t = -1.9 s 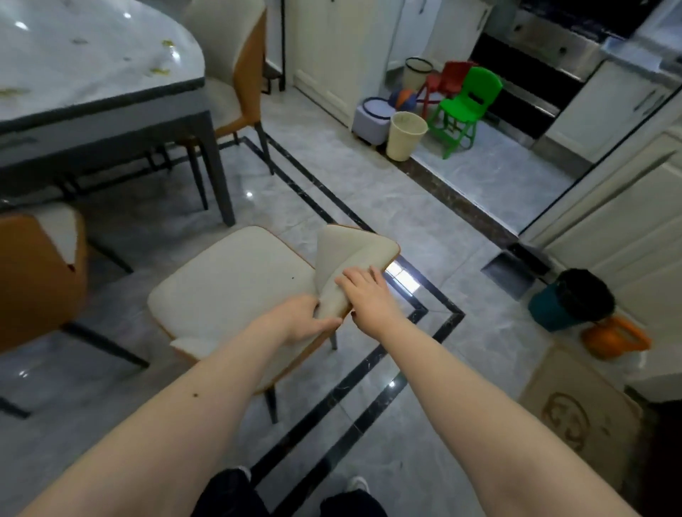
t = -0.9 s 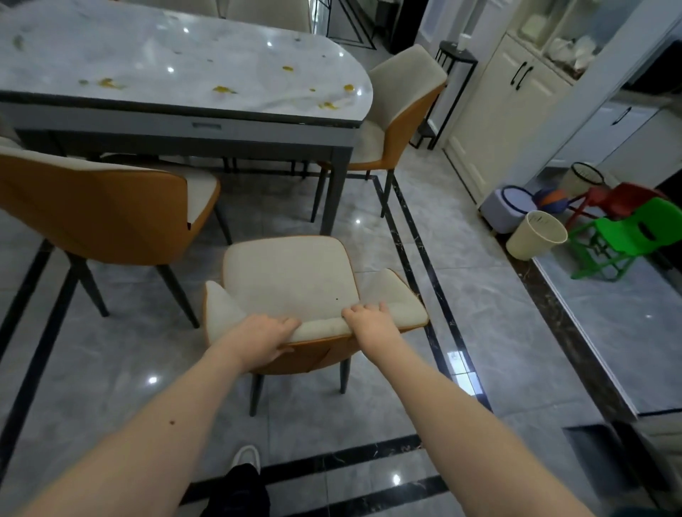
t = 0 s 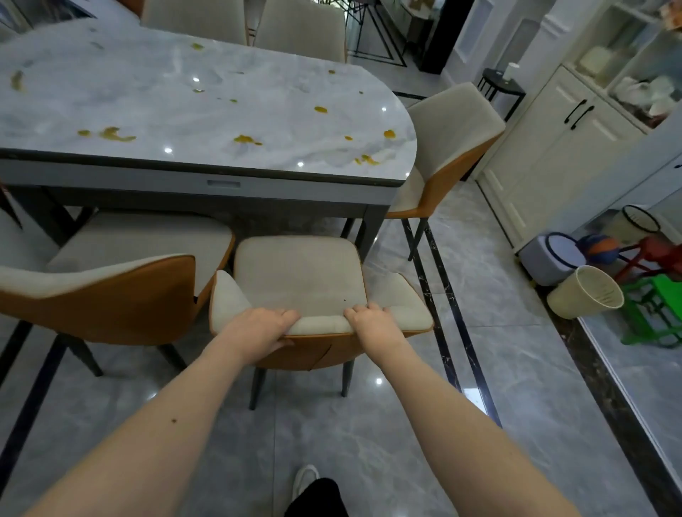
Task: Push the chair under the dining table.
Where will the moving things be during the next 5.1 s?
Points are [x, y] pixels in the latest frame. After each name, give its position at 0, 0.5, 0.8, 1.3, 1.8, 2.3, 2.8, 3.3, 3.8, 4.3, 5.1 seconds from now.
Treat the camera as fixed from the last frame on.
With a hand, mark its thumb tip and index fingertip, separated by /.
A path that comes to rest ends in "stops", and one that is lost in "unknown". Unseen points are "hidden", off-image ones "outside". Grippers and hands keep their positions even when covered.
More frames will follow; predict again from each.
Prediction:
grey and orange dining chair: [307, 307] [317, 280] [316, 286] [309, 307] [581, 46] stops
grey and orange dining chair: [435, 160] [435, 160] [435, 160] [435, 160] [435, 160] [435, 160] [435, 160] [435, 160] [435, 160] [436, 152] [419, 160]
left hand: [298, 337]/[300, 316] [303, 304]/[309, 282] [299, 303]/[300, 284] [289, 326]/[300, 286] [360, 342]/[372, 313] [518, 312]/[522, 289] [551, 244]/[547, 225] [533, 167]/[526, 155] [534, 126]/[524, 119] [508, 108]/[495, 104] [487, 120]/[474, 121]
right hand: [363, 330]/[348, 312] [363, 299]/[349, 281] [364, 302]/[354, 280] [360, 332]/[351, 291] [426, 348]/[423, 303] [571, 332]/[566, 299] [581, 252]/[576, 225] [565, 177]/[561, 158] [554, 136]/[547, 118] [514, 110]/[505, 93] [478, 105]/[470, 103]

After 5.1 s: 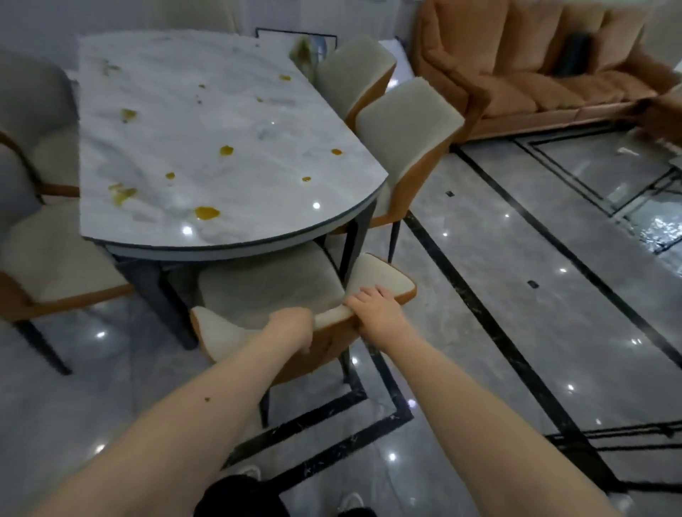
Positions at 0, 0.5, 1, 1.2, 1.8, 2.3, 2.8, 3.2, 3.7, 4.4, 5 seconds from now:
left hand: [308, 347]/[302, 323] [267, 351]/[271, 326] [265, 352]/[270, 323] [254, 349]/[259, 319] [260, 347]/[260, 316] [258, 331]/[259, 303] [257, 327]/[258, 300] [256, 326]/[258, 301] [257, 329]/[260, 305] stops
right hand: [357, 322]/[343, 299] [363, 318]/[354, 295] [358, 311]/[353, 298] [350, 313]/[347, 302] [364, 308]/[348, 293] [359, 294]/[343, 278] [356, 293]/[343, 277] [361, 294]/[344, 279] [362, 298]/[345, 282] stops

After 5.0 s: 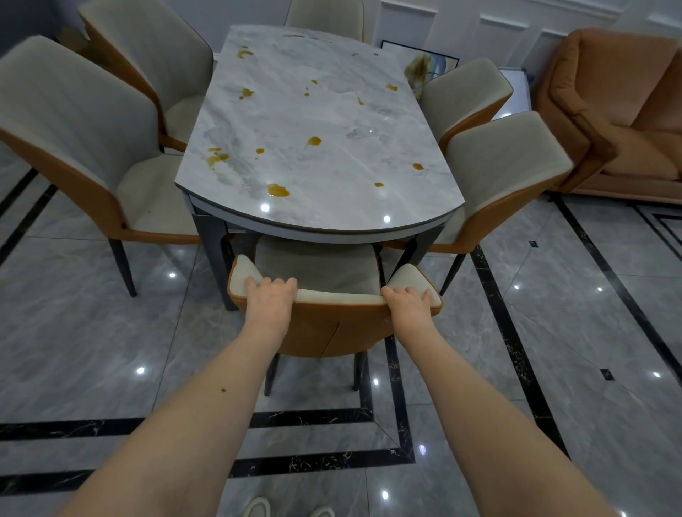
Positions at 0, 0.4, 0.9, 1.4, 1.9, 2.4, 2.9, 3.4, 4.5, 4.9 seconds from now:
grey and orange dining chair: [326, 302] [328, 302] [329, 302] [327, 302] [328, 302] [327, 303] [327, 302] [592, 134] stops
left hand: [281, 311]/[290, 289] [282, 313]/[290, 289] [282, 313]/[291, 286] [281, 309]/[293, 287] [281, 314]/[291, 287] [280, 312]/[290, 285] [279, 314]/[289, 287] [399, 309]/[388, 290] [606, 197]/[599, 195] [604, 160]/[597, 158]
right hand: [391, 319]/[380, 295] [391, 317]/[379, 292] [393, 316]/[381, 290] [392, 315]/[383, 294] [392, 321]/[382, 296] [392, 319]/[382, 295] [389, 323]/[380, 294] [448, 312]/[442, 292] [661, 226]/[656, 209] [639, 182]/[633, 167]

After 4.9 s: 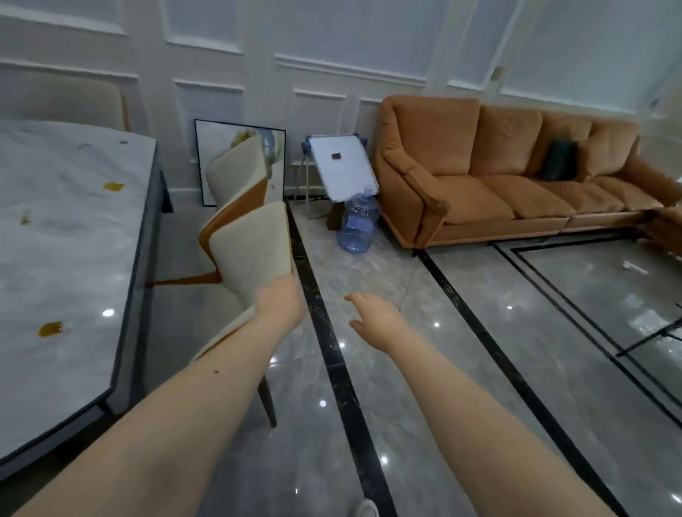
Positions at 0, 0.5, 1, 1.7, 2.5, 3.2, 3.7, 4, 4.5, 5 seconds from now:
grey and orange dining chair: [229, 298] [239, 297] [235, 300] [236, 305] [229, 307] [226, 312] [227, 314] [226, 319] [231, 335] [231, 335]
grey and orange dining chair: [226, 197] [226, 197] [226, 197] [226, 197] [226, 197] [226, 197] [226, 197] [226, 197] [244, 193] [244, 191]
left hand: [296, 292]/[292, 288] [298, 249]/[278, 250] [297, 257]/[271, 262] [292, 264]/[273, 266] [284, 272]/[268, 277] [285, 271]/[273, 275] [294, 259]/[276, 260] [286, 212]/[272, 210] [269, 177]/[246, 166] [262, 177]/[252, 177]
right hand: [351, 318]/[346, 292] [323, 244]/[310, 228] [288, 239]/[264, 233] [287, 240]/[270, 241] [277, 227]/[263, 232] [275, 219]/[264, 225] [279, 220]/[265, 221] [278, 202]/[264, 201] [271, 161]/[253, 154] [261, 151]/[248, 151]

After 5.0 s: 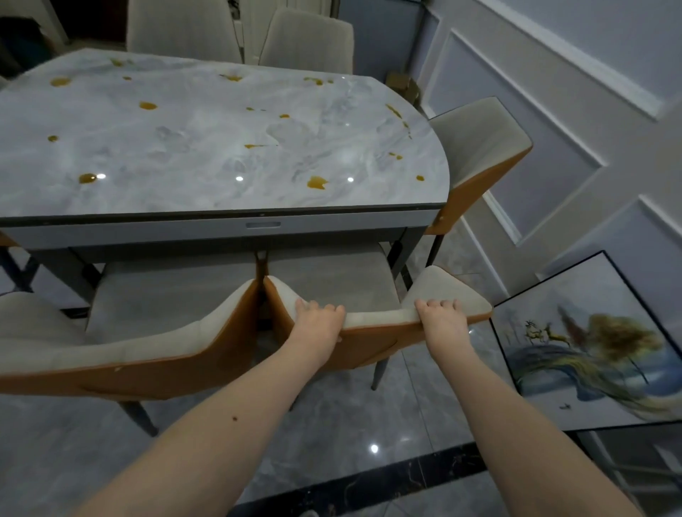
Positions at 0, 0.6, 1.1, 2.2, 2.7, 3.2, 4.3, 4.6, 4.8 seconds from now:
grey and orange dining chair: [139, 341] [139, 341] [139, 341] [139, 341] [139, 341] [161, 331] [172, 325] stops
grey and orange dining chair: [357, 318] [356, 317] [356, 310] [356, 312] [346, 312] [339, 313] stops
left hand: [338, 330]/[336, 314] [331, 326]/[335, 308] [330, 316]/[333, 302] [334, 322]/[334, 303] [290, 332]/[290, 293] [83, 387]/[95, 340] [64, 347]/[80, 326] [59, 343]/[77, 319] [55, 346]/[73, 321]
right hand: [432, 323]/[419, 299] [426, 325]/[414, 306] [425, 318]/[413, 296] [425, 322]/[415, 297] [344, 328]/[341, 302] [159, 378]/[159, 331] [173, 340]/[169, 318] [173, 336]/[170, 311] [170, 340]/[167, 316]

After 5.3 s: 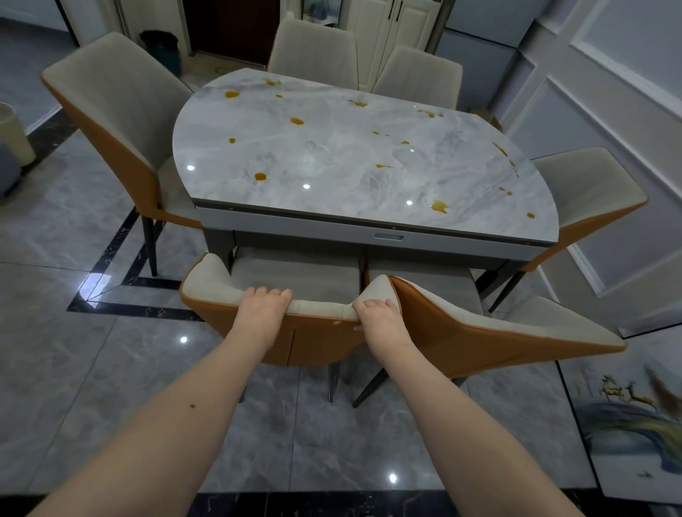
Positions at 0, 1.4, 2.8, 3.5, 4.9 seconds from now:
grey and orange dining chair: [294, 309] [292, 313] [289, 319] [385, 340] hidden
left hand: [276, 314]/[288, 291] [276, 318]/[289, 296] [307, 323]/[314, 295] [575, 344]/[583, 316] outside
right hand: [353, 322]/[350, 304] [354, 324]/[352, 307] [374, 328]/[370, 297] [608, 361]/[603, 323] outside

